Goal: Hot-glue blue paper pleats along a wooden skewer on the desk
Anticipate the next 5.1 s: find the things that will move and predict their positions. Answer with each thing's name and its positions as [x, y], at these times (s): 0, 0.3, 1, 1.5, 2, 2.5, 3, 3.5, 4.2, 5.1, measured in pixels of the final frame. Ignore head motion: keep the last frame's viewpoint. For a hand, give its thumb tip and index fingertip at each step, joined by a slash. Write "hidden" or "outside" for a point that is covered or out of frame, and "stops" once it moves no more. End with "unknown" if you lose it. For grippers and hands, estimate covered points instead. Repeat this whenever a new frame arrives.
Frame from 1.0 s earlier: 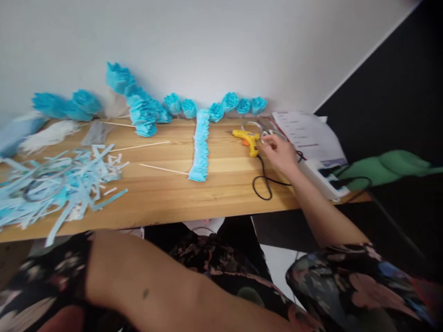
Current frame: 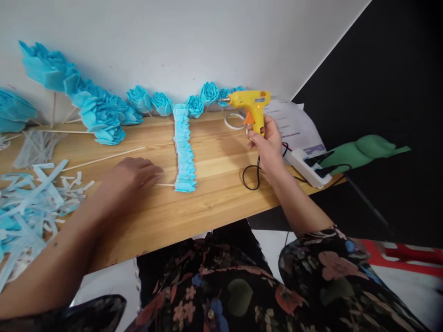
yellow hot glue gun: [252, 104] [222, 111] [222, 113] [211, 126] [214, 123] [211, 127] [211, 128] [206, 148] [208, 153] [205, 160]
left hand: [158, 174]/[161, 177] [158, 178]/[161, 181] [156, 179]/[154, 188] [152, 179]/[150, 189] [160, 182]/[152, 189] [158, 183]/[153, 188] [157, 184]/[153, 187] [160, 187]/[153, 189] [153, 181]/[152, 191] [155, 182]/[157, 190]
right hand: [241, 130]/[248, 120] [218, 126]/[223, 126] [215, 124]/[214, 122] [205, 126]/[208, 137] [211, 122]/[214, 135] [206, 134]/[209, 137] [208, 136]/[210, 139] [214, 154]/[211, 157] [212, 164]/[212, 163] [208, 172]/[204, 169]

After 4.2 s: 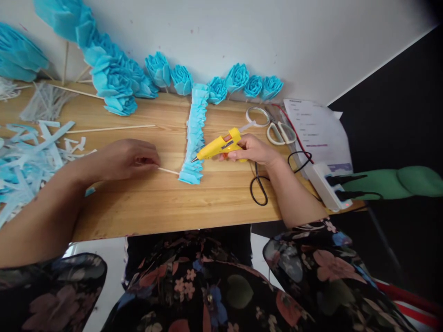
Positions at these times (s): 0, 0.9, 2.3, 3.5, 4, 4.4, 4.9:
yellow hot glue gun: [221, 146] [215, 153] [215, 153] [219, 147] [221, 148] [226, 139] [222, 142]
right hand: [223, 159]/[222, 157] [216, 165]/[212, 161] [216, 165]/[212, 162] [220, 159]/[220, 159] [221, 159]/[222, 160] [226, 149]/[230, 153] [222, 153]/[222, 156]

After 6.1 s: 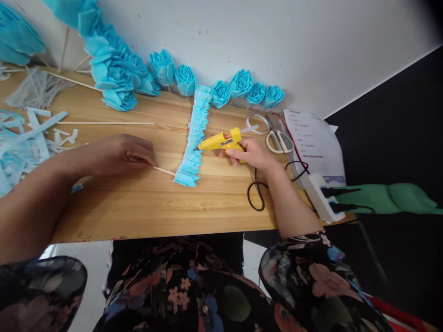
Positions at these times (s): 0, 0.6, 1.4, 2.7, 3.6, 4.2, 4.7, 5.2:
yellow hot glue gun: [222, 141] [222, 141] [227, 133] [223, 137] [221, 140] [220, 137] [220, 137] [225, 132]
left hand: [153, 162]/[154, 171] [153, 162]/[155, 171] [153, 161]/[153, 172] [153, 161]/[152, 172] [157, 165]/[154, 172] [162, 157]/[160, 161] [172, 136]/[169, 143] [173, 138]/[170, 144]
right hand: [220, 152]/[220, 155] [220, 152]/[219, 155] [224, 144]/[225, 149] [219, 148]/[220, 152] [217, 151]/[218, 152] [218, 149]/[218, 151] [218, 148]/[219, 152] [224, 141]/[222, 149]

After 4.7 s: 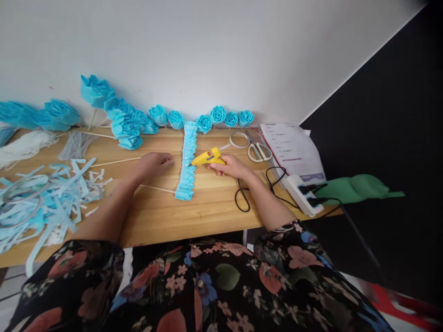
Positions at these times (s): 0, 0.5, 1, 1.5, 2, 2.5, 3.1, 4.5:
left hand: [172, 161]/[170, 166] [172, 163]/[171, 167] [173, 163]/[171, 167] [172, 163]/[171, 167] [174, 162]/[173, 166] [177, 168]/[183, 169] stops

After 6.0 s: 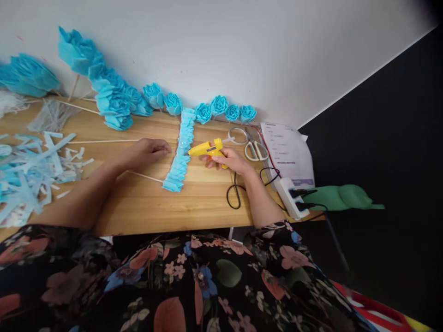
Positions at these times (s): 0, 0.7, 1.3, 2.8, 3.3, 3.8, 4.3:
yellow hot glue gun: [208, 148] [199, 163] [200, 161] [199, 161] [200, 159] [203, 160] [200, 163]
left hand: [167, 152]/[170, 153] [146, 175]/[148, 175] [145, 176]/[149, 178] stops
right hand: [208, 160]/[207, 158] [200, 175]/[201, 171] [202, 173]/[200, 169] [199, 171]/[202, 170] [199, 170]/[200, 168] [204, 171]/[204, 169] [201, 174]/[201, 171]

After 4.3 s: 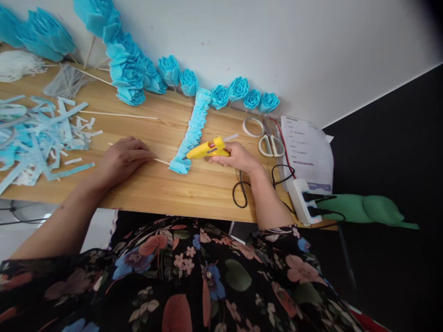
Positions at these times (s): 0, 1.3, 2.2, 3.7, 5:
left hand: [151, 154]/[153, 161] [151, 155]/[155, 160] [150, 155]/[155, 160] [151, 155]/[154, 160] [159, 151]/[167, 155]

